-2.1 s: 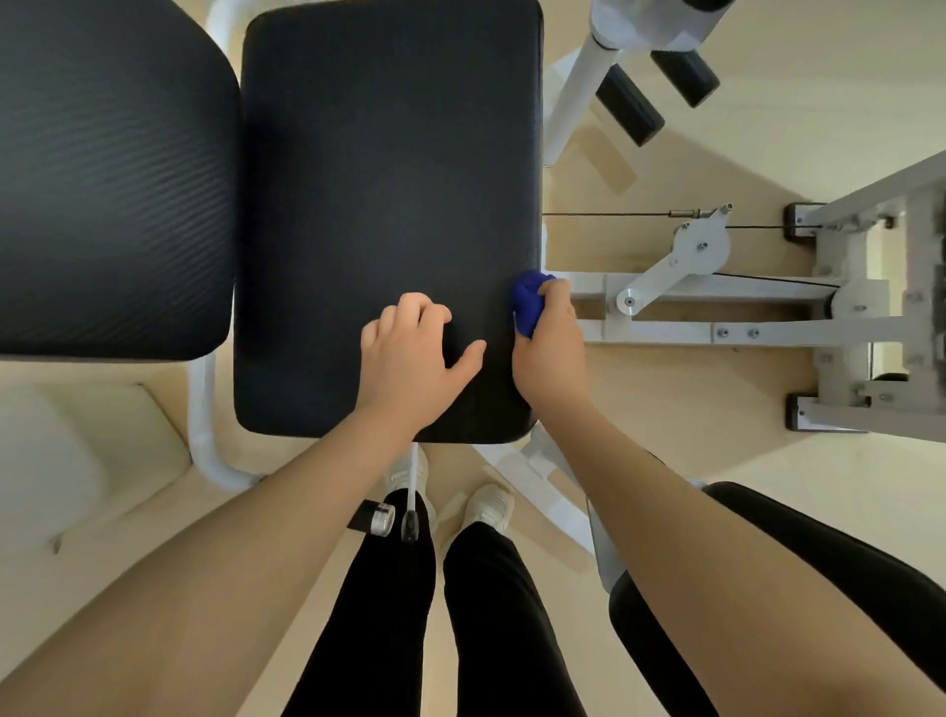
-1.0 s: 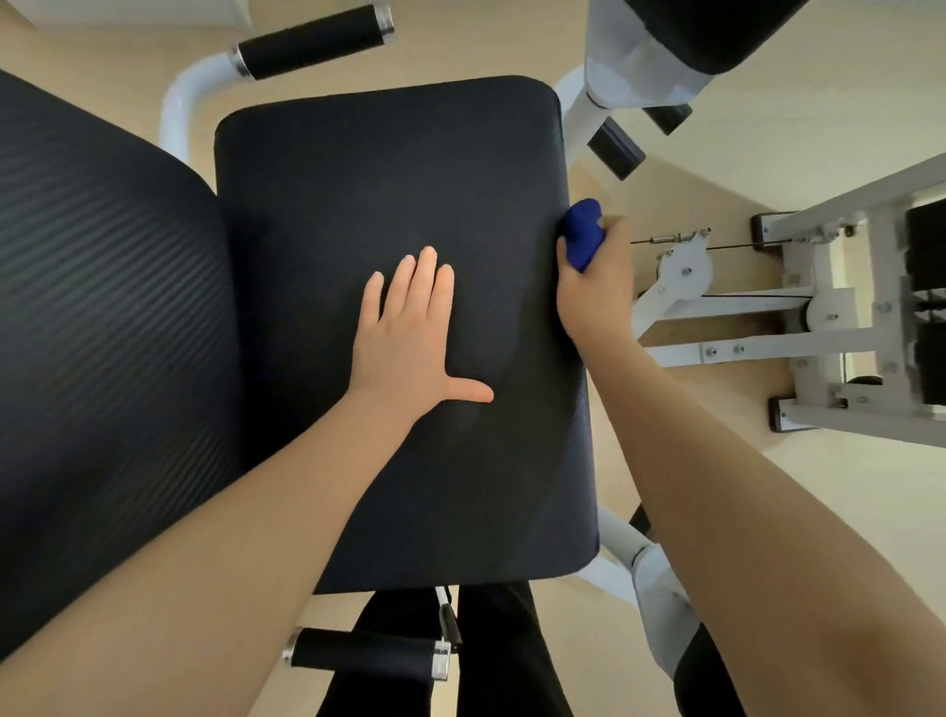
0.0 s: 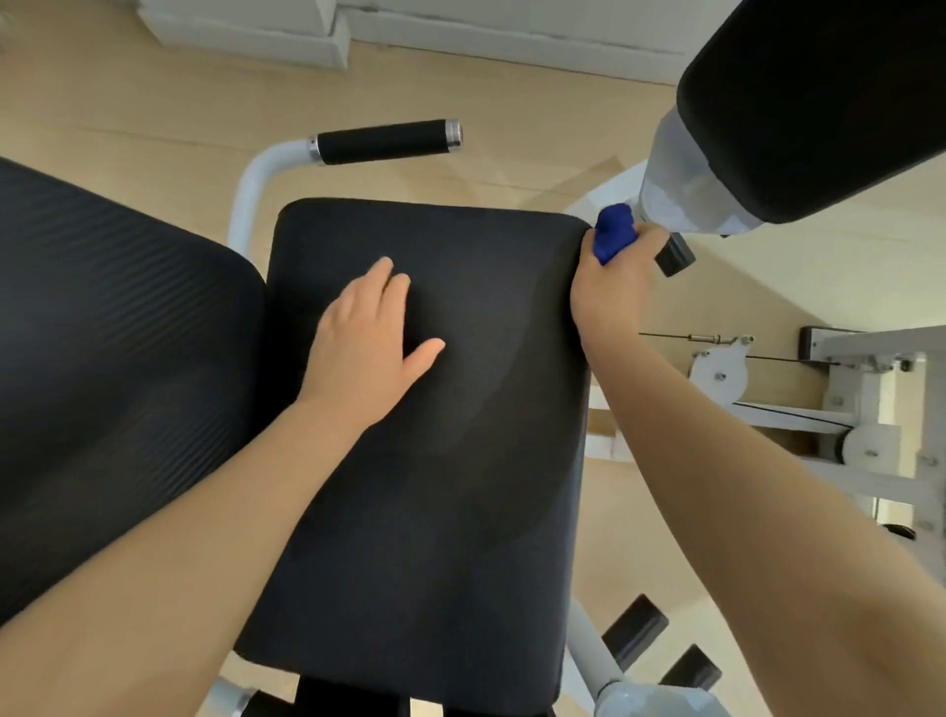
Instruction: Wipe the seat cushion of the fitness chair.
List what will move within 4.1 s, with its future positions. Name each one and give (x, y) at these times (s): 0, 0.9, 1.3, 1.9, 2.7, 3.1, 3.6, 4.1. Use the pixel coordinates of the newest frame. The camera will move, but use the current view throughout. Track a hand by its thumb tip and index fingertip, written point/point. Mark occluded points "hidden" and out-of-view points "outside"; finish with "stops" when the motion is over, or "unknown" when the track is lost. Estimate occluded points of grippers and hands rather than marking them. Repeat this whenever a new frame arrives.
blue towel: (613, 232) (321, 203) (516, 201) (439, 301) (408, 450) (365, 643) outside outside
left hand: (435, 335)/(398, 268) (396, 293)/(292, 246) (368, 283)/(288, 243) (415, 302)/(398, 242) (363, 452)/(367, 438) (334, 633)/(341, 612) outside outside
right hand: (597, 231)/(614, 240) (338, 207)/(315, 176) (528, 209)/(538, 166) (476, 279)/(446, 253) (437, 458)/(404, 434) (392, 660)/(360, 628) outside outside

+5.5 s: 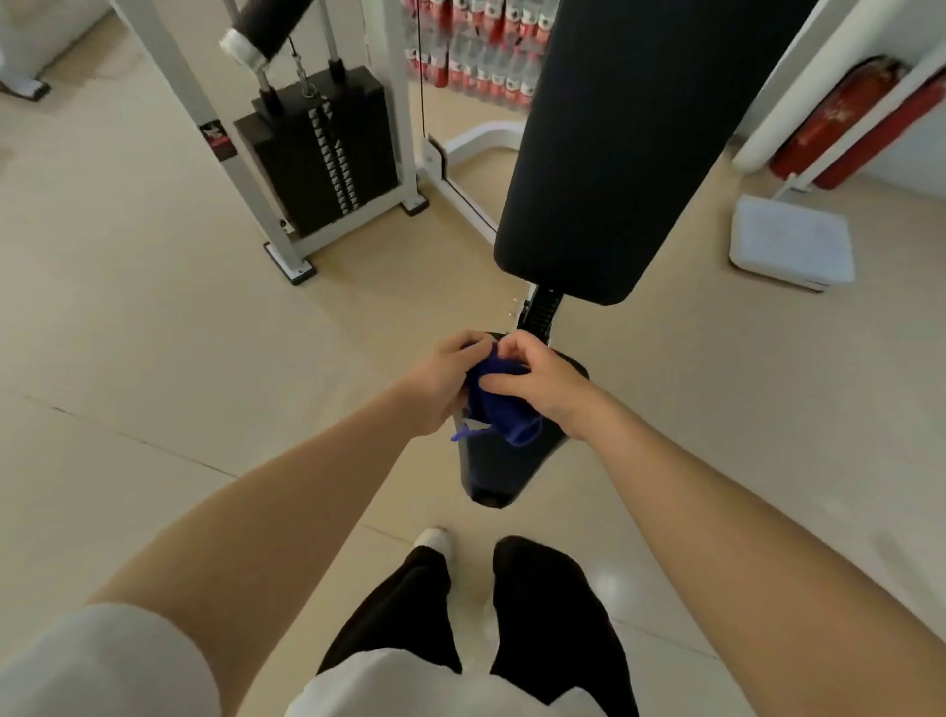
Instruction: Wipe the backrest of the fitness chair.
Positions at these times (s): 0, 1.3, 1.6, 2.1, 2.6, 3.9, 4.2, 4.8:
blue towel: (500, 399) (480, 363) (490, 334) (493, 355) (505, 377) (558, 371) (556, 366) (533, 417)
left hand: (489, 342)/(503, 349) (459, 389)/(448, 369) (459, 390)/(443, 368) (460, 391)/(445, 369) (461, 385)/(450, 362) (514, 410)/(473, 371) (511, 409)/(475, 370) (481, 410)/(456, 397)
right hand: (478, 381)/(487, 360) (470, 375)/(458, 359) (489, 338)/(479, 328) (487, 366)/(475, 361) (502, 393)/(486, 386) (563, 378)/(551, 378) (568, 377)/(554, 366) (540, 432)/(526, 421)

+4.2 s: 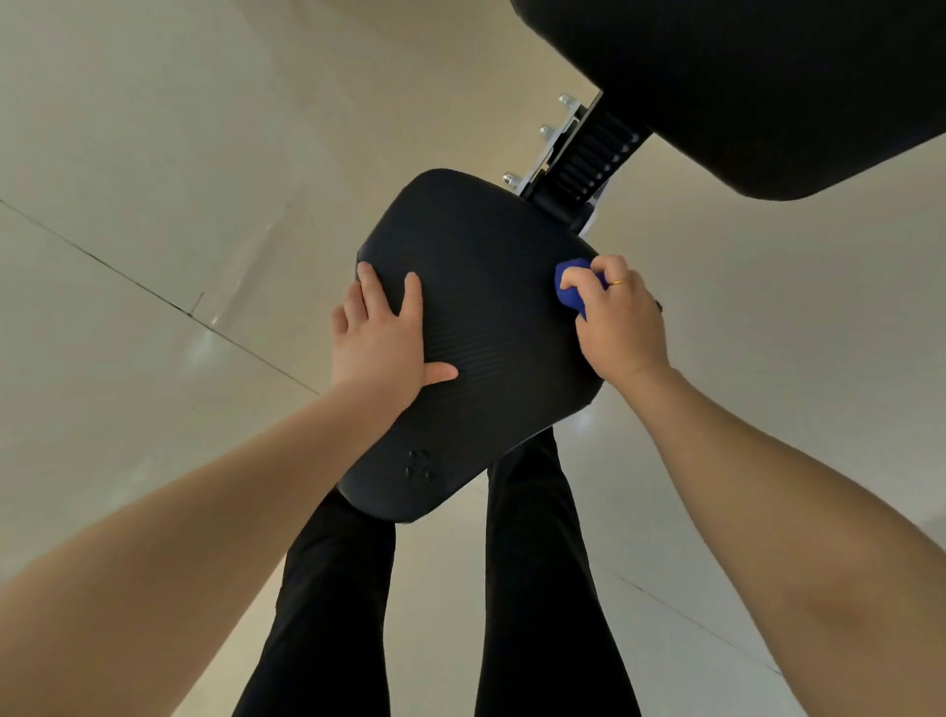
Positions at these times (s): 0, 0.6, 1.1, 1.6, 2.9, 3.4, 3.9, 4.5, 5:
blue towel: (578, 285) (491, 388) (405, 397) (380, 330) (388, 454) (400, 457) (453, 417) (463, 493) (452, 508)
left hand: (456, 361)/(409, 264) (393, 357)/(360, 311) (371, 372)/(383, 352) (333, 368)/(364, 296) (345, 455)/(370, 368) (342, 450)/(376, 373) (347, 444)/(372, 365) (423, 467)/(362, 358) (424, 466)/(358, 350)
right hand: (592, 313)/(575, 284) (495, 418)/(476, 393) (410, 413)/(393, 368) (389, 351)/(360, 319) (375, 483)/(367, 436) (403, 483)/(388, 453) (461, 456)/(448, 414) (483, 488)/(495, 461) (476, 489)/(497, 469)

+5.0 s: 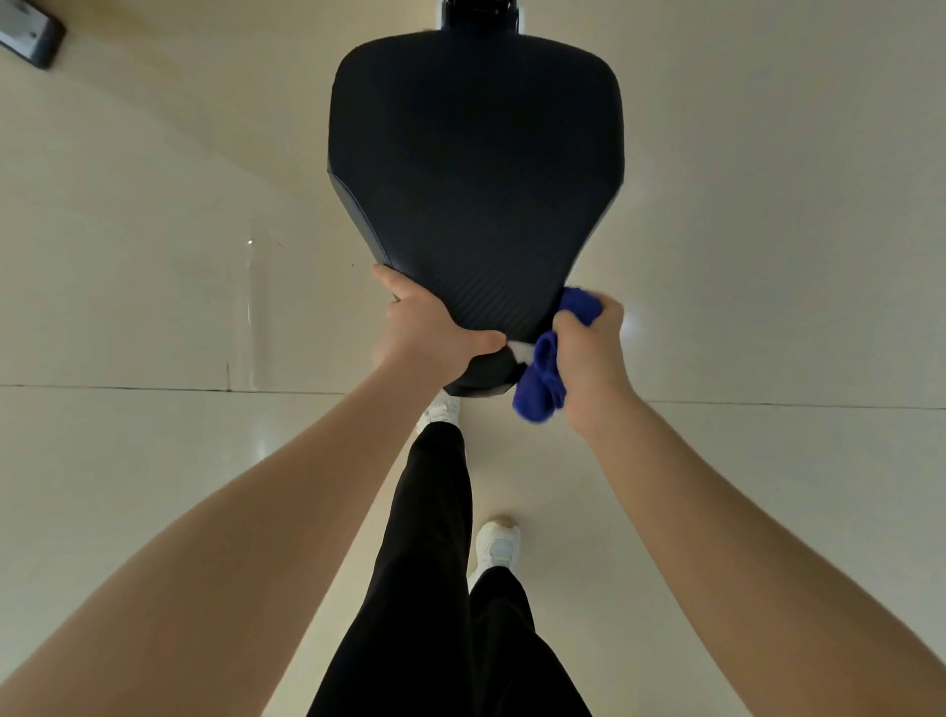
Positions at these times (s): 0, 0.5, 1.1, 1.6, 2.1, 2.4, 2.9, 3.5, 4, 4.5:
blue towel: (550, 359) (568, 314) (630, 184) (628, 113) (522, 36) (398, 59) (358, 85) (363, 182) (407, 302) (441, 340)
left hand: (501, 322)/(380, 259) (500, 330)/(376, 259) (476, 265)/(399, 259) (406, 159)/(340, 145) (402, 162)/(332, 141) (403, 161)/(321, 131) (240, 209)/(259, 216) (225, 279)/(283, 276) (237, 309)/(306, 313) (266, 321)/(339, 326)
right hand: (562, 325)/(570, 300) (583, 292)/(588, 269) (647, 170)/(643, 123) (646, 113)/(631, 65) (532, 35)/(495, 8) (414, 56)/(362, 28) (309, 139)/(295, 170) (337, 276)/(354, 286) (399, 415)/(420, 407) (449, 436)/(456, 426)

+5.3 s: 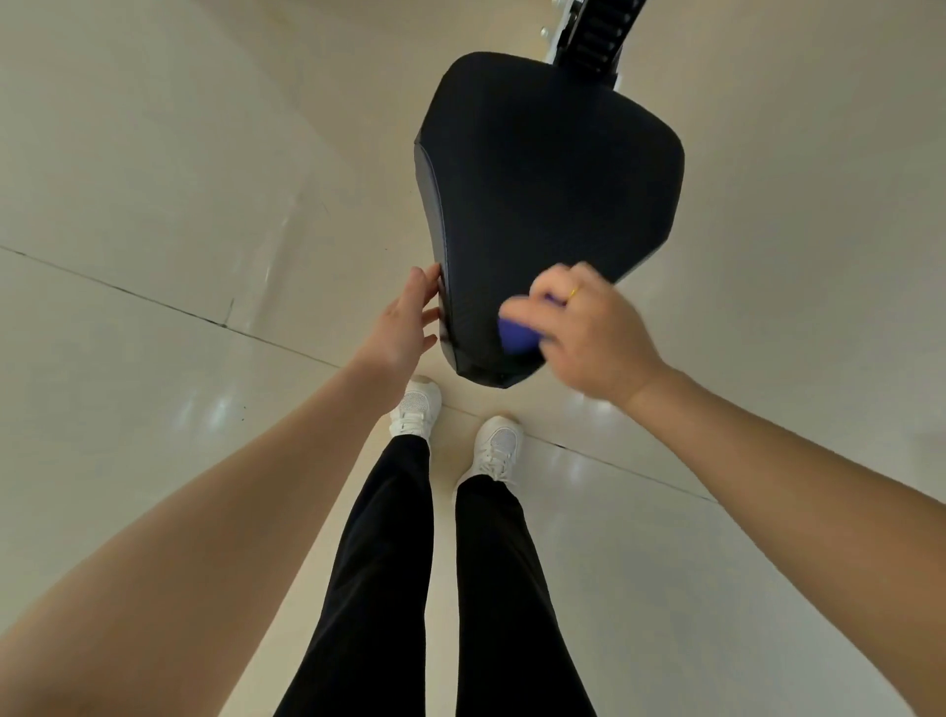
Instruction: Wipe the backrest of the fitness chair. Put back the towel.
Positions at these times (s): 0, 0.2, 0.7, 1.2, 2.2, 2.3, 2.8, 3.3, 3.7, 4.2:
blue towel: (523, 328) (574, 249) (490, 411) outside outside outside outside outside outside outside
left hand: (416, 267)/(447, 263) (418, 266)/(444, 269) (416, 275)/(502, 321) outside outside outside outside outside outside outside
right hand: (550, 321)/(510, 310) (590, 239)/(590, 197) (506, 383)/(429, 329) unknown

